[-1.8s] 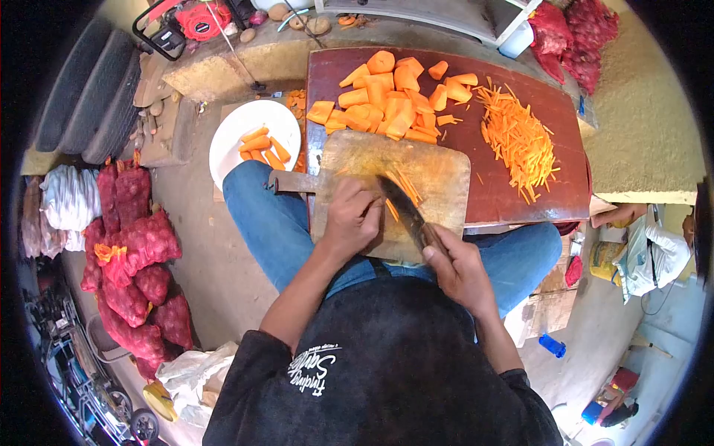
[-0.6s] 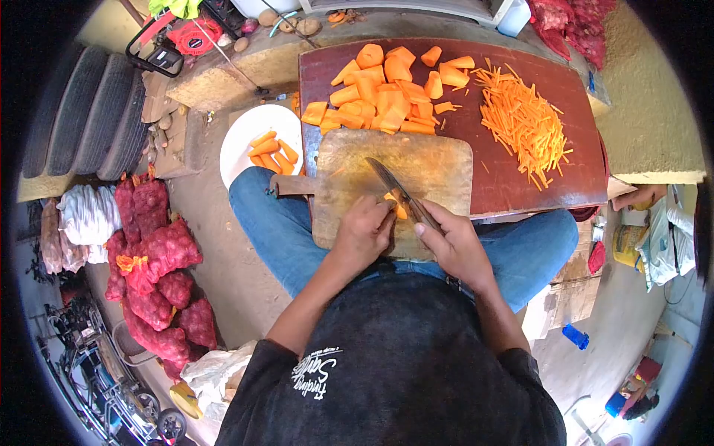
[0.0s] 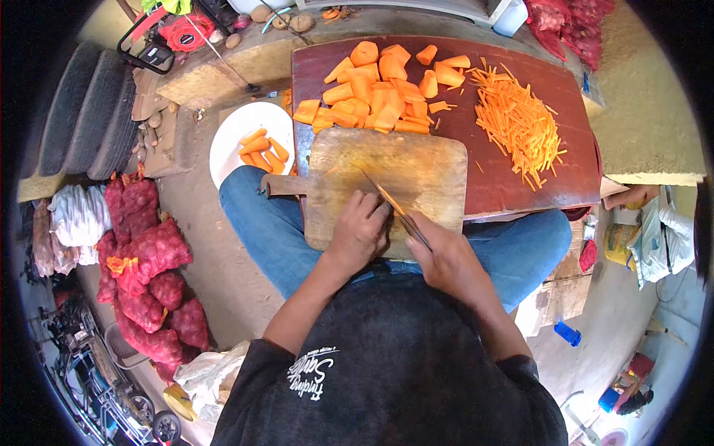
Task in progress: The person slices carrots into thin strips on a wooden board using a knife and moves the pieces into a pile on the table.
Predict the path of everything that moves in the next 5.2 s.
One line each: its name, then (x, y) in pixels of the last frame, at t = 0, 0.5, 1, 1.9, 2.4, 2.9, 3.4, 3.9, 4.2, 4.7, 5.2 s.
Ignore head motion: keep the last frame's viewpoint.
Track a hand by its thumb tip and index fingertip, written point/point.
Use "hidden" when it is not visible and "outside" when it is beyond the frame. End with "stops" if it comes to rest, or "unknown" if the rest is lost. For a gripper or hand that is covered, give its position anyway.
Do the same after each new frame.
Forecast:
kitchen knife with patterned blade: (400, 213) (396, 203) (403, 218) (394, 205) (398, 213) (408, 198) (500, 159) (392, 221) (360, 211) (489, 168) (475, 160)
left hand: (383, 221)/(386, 212) (380, 218)/(382, 208) (379, 219)/(380, 212) (379, 217)/(381, 210) (379, 218)/(377, 216) (374, 211)/(372, 209) (337, 184)/(337, 179) (315, 181)/(314, 166) (315, 184)/(312, 164) (346, 172)/(346, 154) (386, 121)/(389, 98)
right hand: (413, 243)/(411, 218) (410, 230)/(407, 205) (415, 247)/(411, 221) (405, 231)/(402, 206) (410, 243)/(408, 218) (418, 232)/(417, 206) (503, 187)/(509, 168) (409, 246)/(402, 221) (371, 230)/(366, 214) (492, 184)/(492, 164) (479, 187)/(478, 168)

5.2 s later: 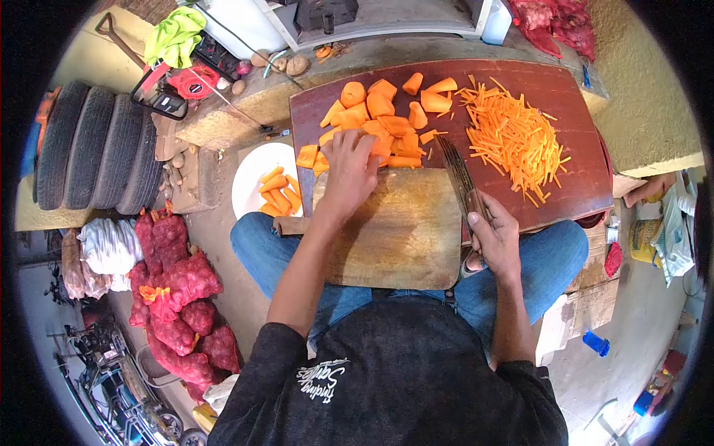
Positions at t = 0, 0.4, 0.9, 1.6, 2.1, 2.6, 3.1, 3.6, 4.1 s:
kitchen knife with patterned blade: (465, 187) (465, 195) (414, 217) (406, 246) (394, 235) (384, 235) (374, 226) (378, 236) (367, 232)
carrot piece: hidden (378, 179) (381, 202) (379, 220) (379, 221) (375, 221) (372, 216) (373, 222) (373, 222)
left hand: (376, 160)/(375, 139) (375, 193)/(375, 183) (385, 220)/(374, 198) (381, 236)/(379, 221) (377, 238)/(377, 221) (368, 240)/(370, 223) (365, 239)/(366, 224) (359, 239)/(360, 225) (360, 241)/(359, 230)
right hand: (470, 215)/(471, 194) (463, 224)/(467, 201) (425, 243)/(424, 221) (418, 279)/(417, 250) (407, 267)/(405, 240) (395, 269)/(395, 240) (386, 256)/(387, 233) (388, 266)/(388, 241) (381, 262)/(379, 234)

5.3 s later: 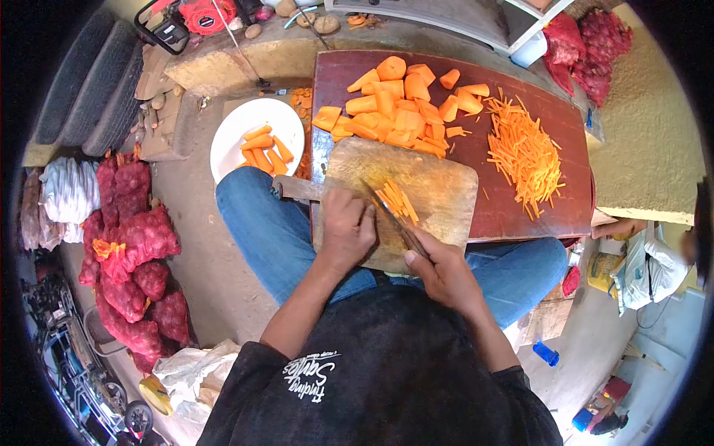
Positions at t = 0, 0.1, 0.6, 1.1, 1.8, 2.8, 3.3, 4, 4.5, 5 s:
kitchen knife with patterned blade: (397, 225) (393, 229) (525, 182) (513, 202) (513, 194) (508, 193) (516, 193) (457, 213) (418, 214) (419, 239)
carrot piece: hidden hidden hidden hidden hidden hidden hidden (401, 218) (393, 203) (391, 198)
left hand: (368, 209)/(366, 209) (364, 205)/(360, 206) (384, 207)/(381, 199) (508, 170)/(515, 145) (511, 159)/(517, 136) (435, 123)/(443, 106) (441, 112)/(449, 106) (394, 238)/(398, 214) (391, 227)/(391, 209) (392, 227)/(394, 212)
right hand: (404, 257)/(403, 226) (407, 260)/(406, 232) (520, 196)/(526, 184) (502, 222)/(512, 203) (503, 219)/(515, 205) (516, 206)/(529, 180) (524, 201)/(535, 178) (476, 236)/(469, 213) (422, 244)/(423, 217) (426, 277)/(433, 242)

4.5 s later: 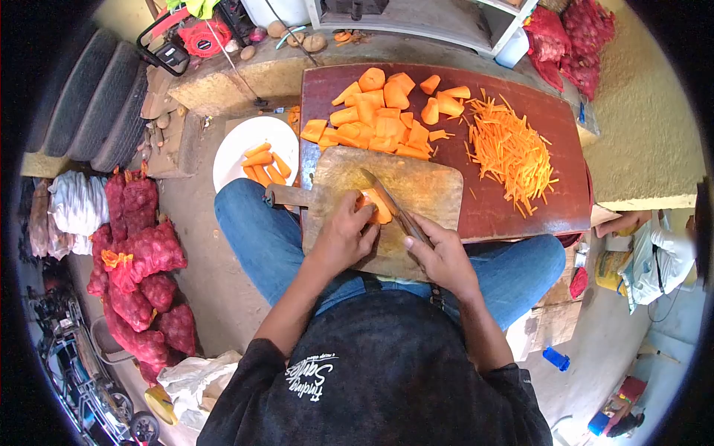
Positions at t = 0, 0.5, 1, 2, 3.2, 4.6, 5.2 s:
kitchen knife with patterned blade: (399, 214) (400, 238) (399, 234) (394, 228) (377, 207) (368, 198) (366, 206)
carrot piece: (376, 206) (374, 201) (374, 203) (369, 199) (371, 195) (364, 198) (362, 204)
left hand: (375, 229)/(374, 211) (376, 229)/(377, 214) (374, 228)/(376, 205) (370, 225)/(375, 209) (364, 220)/(370, 205) (356, 222)/(362, 205) (354, 224)/(359, 210)
right hand: (404, 243)/(405, 218) (409, 276)/(414, 241) (404, 270)/(411, 233) (409, 268)/(409, 232) (386, 235)/(388, 203) (379, 225)/(376, 197) (376, 237)/(374, 213)

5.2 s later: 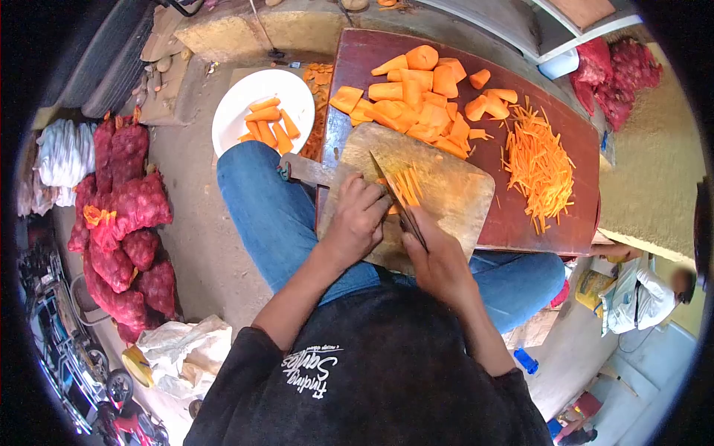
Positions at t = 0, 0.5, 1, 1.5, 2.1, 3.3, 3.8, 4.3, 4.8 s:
kitchen knife with patterned blade: (402, 203) (400, 198) (401, 203) (399, 208) (395, 202) (395, 206) (402, 216) (401, 213) (391, 213)

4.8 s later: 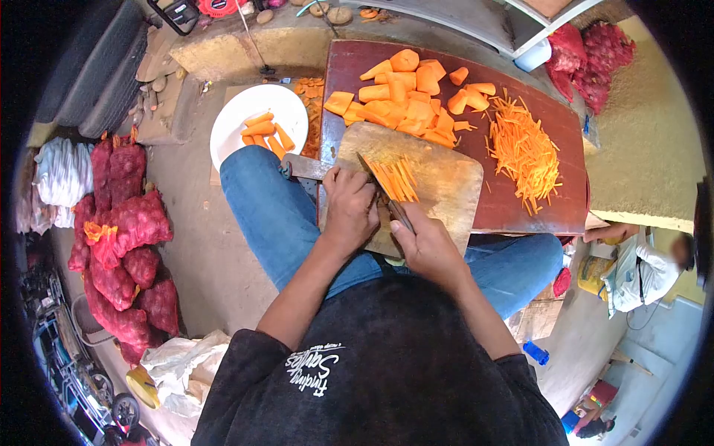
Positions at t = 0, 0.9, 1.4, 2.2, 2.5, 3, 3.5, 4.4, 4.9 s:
kitchen knife with patterned blade: (388, 198) (476, 182) (501, 172) (456, 188) (449, 199) (431, 169) (421, 165) (433, 195) (435, 190)
left hand: (373, 198)/(374, 192) (374, 184)/(370, 181) (457, 184)/(452, 178) (426, 130)/(425, 121) (433, 176)/(439, 164) (431, 192)/(438, 179) (434, 205)/(437, 196) (411, 158)/(415, 142) (389, 108)/(386, 78)
right hand: (396, 225)/(397, 206) (483, 197)/(473, 194) (507, 190)/(496, 186) (456, 225)/(464, 206) (445, 223)/(454, 195) (434, 198)/(431, 186) (435, 187)/(432, 173) (445, 230)/(454, 208) (440, 233)/(449, 207)

